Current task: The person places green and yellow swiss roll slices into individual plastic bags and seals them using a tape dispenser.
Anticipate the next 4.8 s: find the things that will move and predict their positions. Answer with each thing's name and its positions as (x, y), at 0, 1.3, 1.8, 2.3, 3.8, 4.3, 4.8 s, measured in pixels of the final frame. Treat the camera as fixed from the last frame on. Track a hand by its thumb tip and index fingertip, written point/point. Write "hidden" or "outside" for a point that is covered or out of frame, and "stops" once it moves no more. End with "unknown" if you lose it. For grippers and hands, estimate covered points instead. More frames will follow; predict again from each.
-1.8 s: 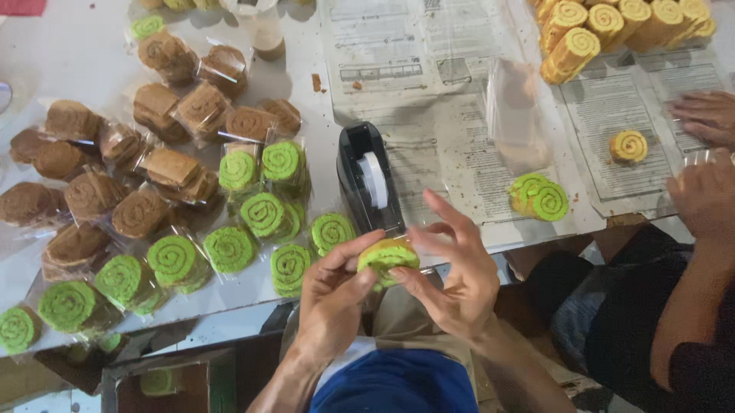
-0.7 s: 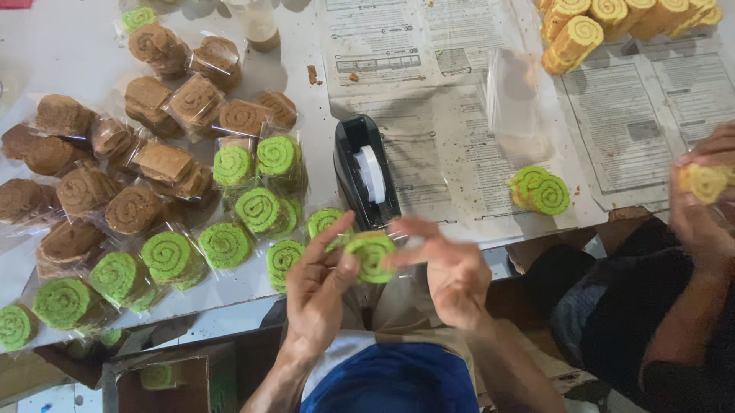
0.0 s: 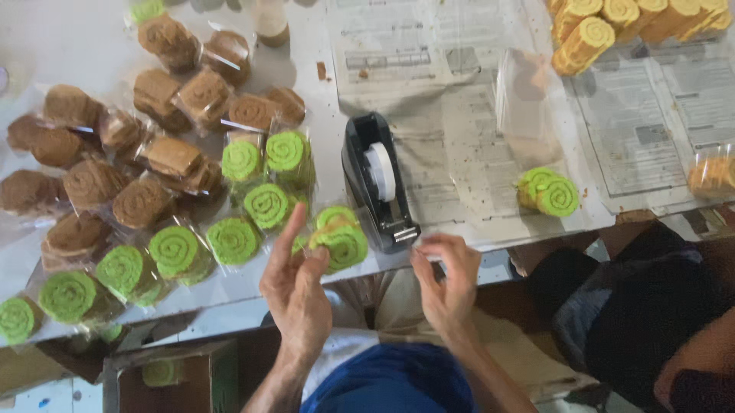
green swiss roll slice in clear plastic: (340, 245) (292, 258) stops
green swiss roll slice: (558, 196) (558, 196) (558, 196) (558, 196) (571, 193) (402, 290) (403, 281)
clear plastic bag: hidden (525, 99) (527, 90) (385, 278) (415, 310) (419, 307) (413, 302)
left hand: (321, 254)/(298, 212) (280, 307)/(288, 272) (333, 300)/(343, 280) (363, 281)/(377, 232) (380, 279)/(392, 260) (390, 289)/(384, 239) (368, 272)/(393, 243)
right hand: (412, 255)/(416, 253) (513, 154)/(513, 158) (555, 88)/(551, 73) (407, 342)/(381, 268) (553, 202)/(558, 176) (460, 315)/(464, 296) (496, 258)/(509, 244)

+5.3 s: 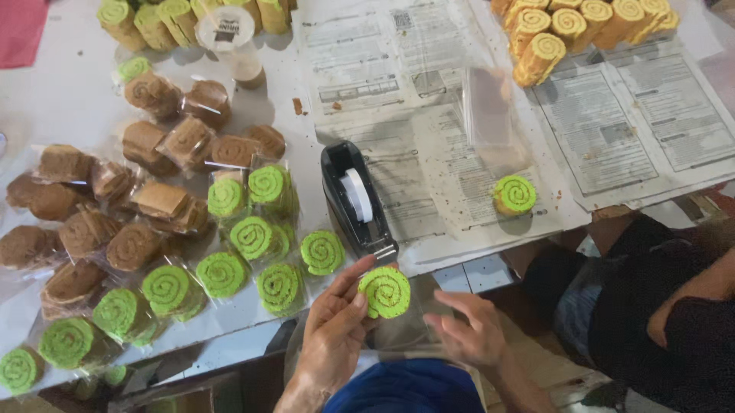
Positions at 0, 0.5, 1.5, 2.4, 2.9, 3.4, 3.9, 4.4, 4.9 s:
green swiss roll slice: (385, 293) (348, 300) (346, 295) (344, 292) (244, 294) (240, 309) stops
clear plastic bag: (388, 312) (348, 304) (346, 293) (341, 291) (244, 296) (240, 309) stops
clear plastic bag: hidden hidden hidden hidden hidden (481, 112) (486, 108) (349, 321) (359, 339)
left hand: (364, 297)/(373, 260) (338, 336)/(349, 265) (327, 294)/(314, 252) (334, 307)/(307, 271) (249, 318)/(218, 307) (257, 319)/(249, 302) (254, 350)/(226, 331) (327, 316)/(325, 280) (365, 317)/(347, 289)
right hand: (425, 319)/(440, 317) (350, 294)/(363, 238) (380, 247)/(376, 231) (357, 300)/(391, 316) (406, 301)/(401, 316) (447, 242)/(448, 218) (498, 123)/(498, 123) (381, 367)/(352, 308) (504, 203)/(500, 179)

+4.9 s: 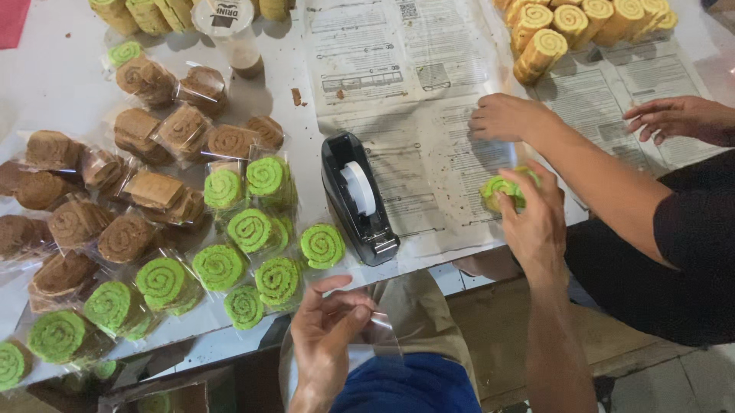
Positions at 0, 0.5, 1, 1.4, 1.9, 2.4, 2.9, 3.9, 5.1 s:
green swiss roll slice: (506, 190) (379, 310) (360, 300) (339, 306) (329, 314) (321, 322) (327, 316) (383, 310) (356, 315)
small stack of green swiss roll slices: (496, 198) (496, 198) (495, 195) (486, 201) (401, 133) (411, 173) (429, 174) hidden (421, 175)
clear plastic bag: (362, 335) (372, 329) (358, 329) (339, 334) (334, 343) (327, 350) (334, 344) (382, 324) (356, 326)
left hand: (366, 312)/(347, 285) (378, 316)/(375, 270) (337, 310)/(346, 267) (320, 314)/(330, 273) (309, 323)/(317, 279) (302, 334)/(312, 287) (305, 324)/(314, 279) (361, 318)/(358, 267) (333, 322)/(329, 273)
right hand: (504, 199)/(500, 175) (400, 365)/(386, 308) (481, 216)/(483, 200) (475, 210)/(482, 187) (385, 143)/(392, 121) (400, 184)/(406, 158) (418, 185)/(435, 167) (321, 170)/(311, 146) (419, 183)/(427, 164)

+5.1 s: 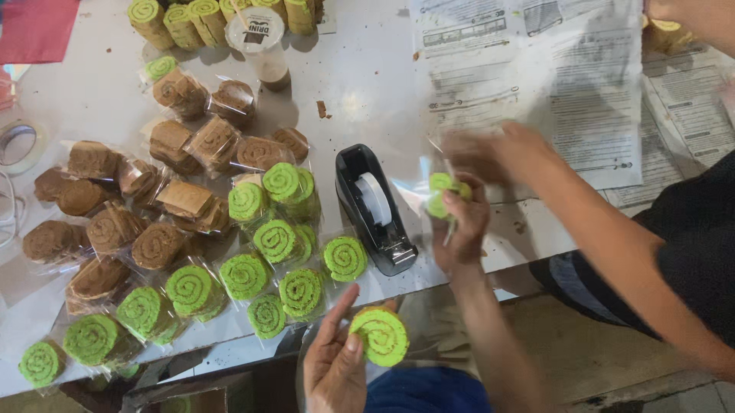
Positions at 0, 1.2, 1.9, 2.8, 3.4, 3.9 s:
green swiss roll slice: (379, 336) (365, 335) (365, 338) (375, 331) (377, 341) (377, 357)
small stack of green swiss roll slices: (446, 194) (535, 236) hidden hidden hidden hidden
left hand: (356, 342)/(352, 290) (345, 338)/(341, 291) (343, 340)/(339, 291) (353, 338)/(357, 291) (346, 370)/(370, 313) (377, 375)/(362, 303)
right hand: (443, 202)/(451, 182) (529, 244)/(551, 229) (610, 147)/(632, 146) (392, 365)/(404, 372) (386, 350)/(392, 318) outside/(400, 389)

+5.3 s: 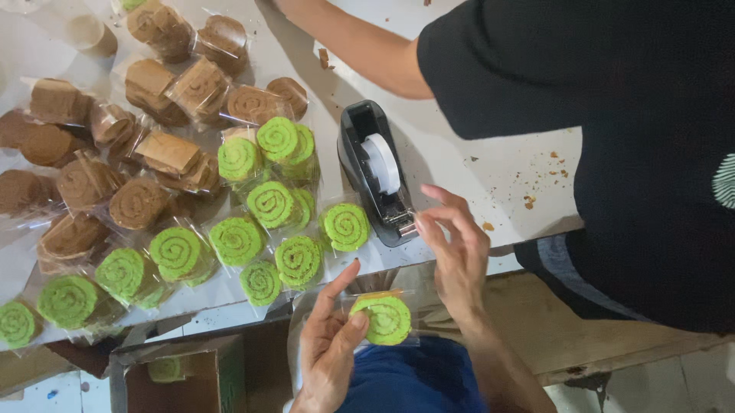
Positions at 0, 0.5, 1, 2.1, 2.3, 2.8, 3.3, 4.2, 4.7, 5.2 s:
green swiss roll slice: (381, 319) (352, 300) (364, 295) (255, 287) (255, 289) (256, 295) (256, 295) (256, 295) (256, 295) hidden
clear plastic bag: (384, 318) (354, 298) (364, 295) (255, 287) (255, 289) (256, 295) (256, 295) (256, 295) (256, 295) hidden
left hand: (361, 316)/(354, 264) (336, 309)/(318, 268) (358, 312)/(332, 276) (263, 324)/(253, 282) (253, 326)/(247, 284) (311, 330)/(321, 311) (359, 354)/(364, 337) (222, 389)/(251, 306) (329, 265)/(323, 243) (275, 282)/(277, 266)
right hand: (420, 222)/(417, 224) (418, 240)/(420, 244) (376, 309)/(385, 317) (359, 329)/(381, 336) (356, 331)/(367, 337) (396, 285)/(389, 274) (397, 248)/(405, 244) (415, 273)/(433, 224) (500, 290)/(482, 280) (518, 238)/(511, 224)

